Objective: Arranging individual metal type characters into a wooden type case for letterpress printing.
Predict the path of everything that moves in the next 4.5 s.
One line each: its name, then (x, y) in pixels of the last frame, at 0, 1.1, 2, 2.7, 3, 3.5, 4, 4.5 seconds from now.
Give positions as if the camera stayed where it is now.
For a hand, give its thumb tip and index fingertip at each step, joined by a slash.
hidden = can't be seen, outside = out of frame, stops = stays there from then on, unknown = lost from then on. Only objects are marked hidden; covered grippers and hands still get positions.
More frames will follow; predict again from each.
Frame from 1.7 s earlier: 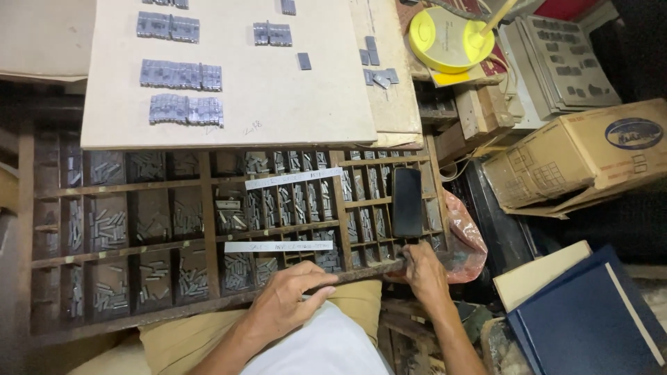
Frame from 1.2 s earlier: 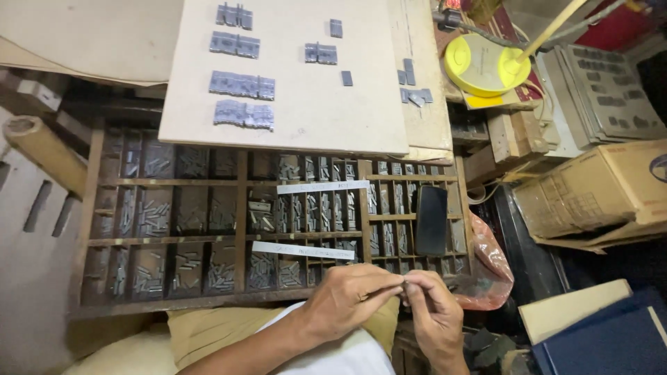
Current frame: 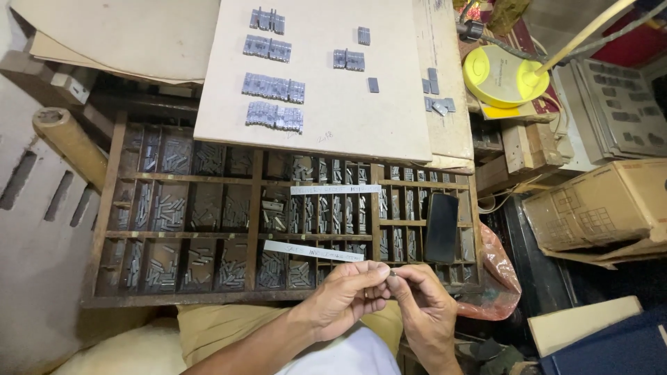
small bunch of metal type: (390, 273) (371, 275) (374, 270) (420, 271) hidden hidden hidden hidden
left hand: (388, 269)/(392, 277) (368, 277)/(373, 273) (371, 274)/(377, 268) (416, 285)/(423, 266) (490, 236)/(518, 229) outside (336, 25)/(350, 30) (339, 26)/(356, 8)
right hand: (392, 280)/(390, 273) (438, 274)/(436, 279) (437, 276)/(431, 282) (426, 278)/(415, 279) (412, 227)/(403, 227) (427, 77)/(420, 70) (373, 46)/(369, 26) (368, 45)/(362, 14)

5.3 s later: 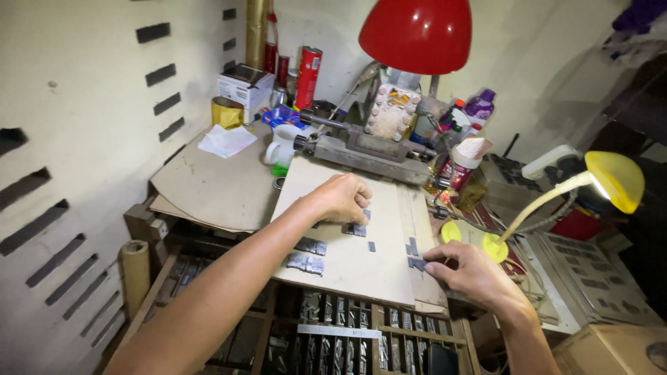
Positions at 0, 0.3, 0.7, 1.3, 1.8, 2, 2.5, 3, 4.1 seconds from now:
flat grey metal spacer: (414, 246) (414, 246) (414, 246) (414, 246) (412, 242) (413, 244) (402, 227) (361, 210) hidden
left hand: (361, 223)/(350, 200) (355, 221)/(353, 200) (354, 218)/(361, 201) (357, 218)/(364, 201) (354, 219)/(362, 203) (354, 213)/(361, 201) (350, 210)/(358, 206) (342, 214)/(352, 220) (355, 211)/(355, 216)
right hand: (425, 267)/(421, 259) (415, 236)/(413, 238) (363, 212)/(363, 210) (377, 203)/(374, 203) (416, 251)/(408, 241) (414, 253)/(412, 249) (401, 228)/(403, 227) (364, 204)/(362, 208) (366, 223)/(361, 212)

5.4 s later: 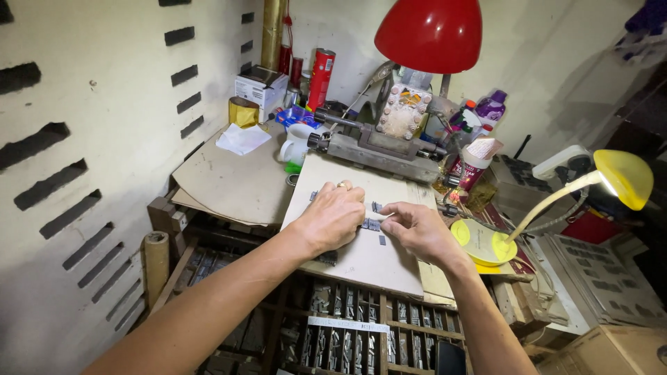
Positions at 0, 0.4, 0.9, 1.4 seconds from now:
left hand: (353, 217)/(351, 225) (351, 218)/(349, 225) (351, 215)/(349, 225) (245, 317)/(264, 305)
right hand: (388, 231)/(378, 216) (388, 232)/(378, 217) (389, 231)/(379, 216) outside/(497, 373)

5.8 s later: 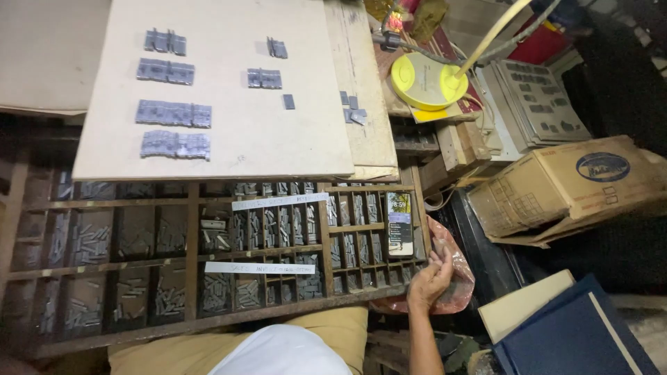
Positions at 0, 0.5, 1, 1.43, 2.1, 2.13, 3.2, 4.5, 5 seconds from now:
right hand: (439, 266)/(446, 247) (442, 255)/(446, 247) (439, 260)/(446, 245) (441, 260)/(446, 245) (441, 254)/(452, 245) (440, 253)/(451, 244) (292, 234)/(287, 225) (146, 157)/(168, 159) (163, 154)/(181, 158)

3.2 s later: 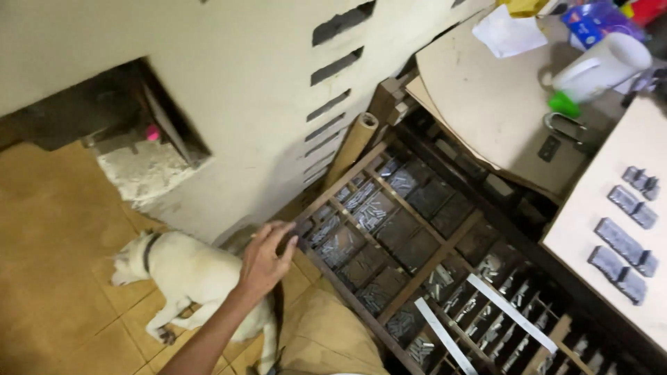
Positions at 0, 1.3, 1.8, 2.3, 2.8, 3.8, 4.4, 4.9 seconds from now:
small metal type piece: hidden hidden hidden hidden (429, 346) outside (402, 331) (400, 326)
left hand: (295, 240)/(294, 226) (302, 226)/(300, 212) (302, 227)/(299, 212) (304, 226)/(301, 211) (422, 358)/(426, 331) outside (393, 340)/(405, 324) (395, 333)/(401, 318)
right hand: (496, 348)/(496, 335) (422, 182)/(431, 194) (429, 187)/(433, 198) (405, 216)/(407, 220) (436, 337)/(435, 326) outside outside outside

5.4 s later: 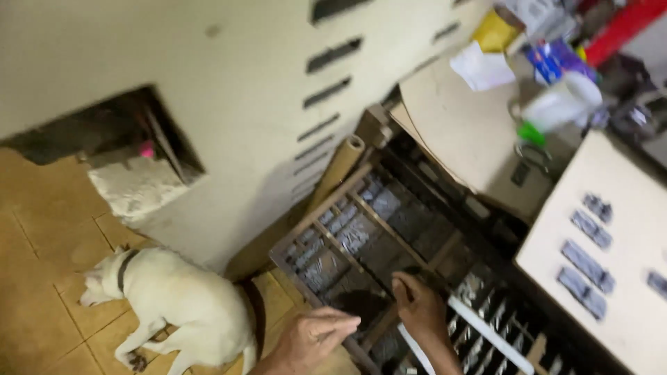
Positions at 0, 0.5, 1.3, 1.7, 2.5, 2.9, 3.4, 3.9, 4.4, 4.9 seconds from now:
small metal type piece: hidden hidden hidden hidden hidden (348, 254) (379, 299) (388, 327) (383, 330) (344, 296)
small metal type piece: hidden hidden hidden hidden (370, 185) (371, 255) (385, 302) (390, 332) (384, 335) (346, 299)
left hand: (350, 329)/(359, 322) (314, 307)/(321, 292) (324, 284)/(325, 272) (320, 279)/(311, 253) (319, 272)/(325, 259) (346, 266)/(347, 251) (377, 308)/(382, 285) (384, 339)/(392, 314) (379, 337)/(386, 312) (341, 303)/(347, 285)
right hand: (397, 284)/(393, 277) (363, 193)/(365, 192) (357, 193)/(356, 190) (363, 193)/(361, 190) (372, 189)/(367, 189) (379, 255)/(377, 248) (383, 302)/(378, 291) (393, 337)/(385, 316) (386, 345)/(383, 330) (346, 305)/(344, 298)

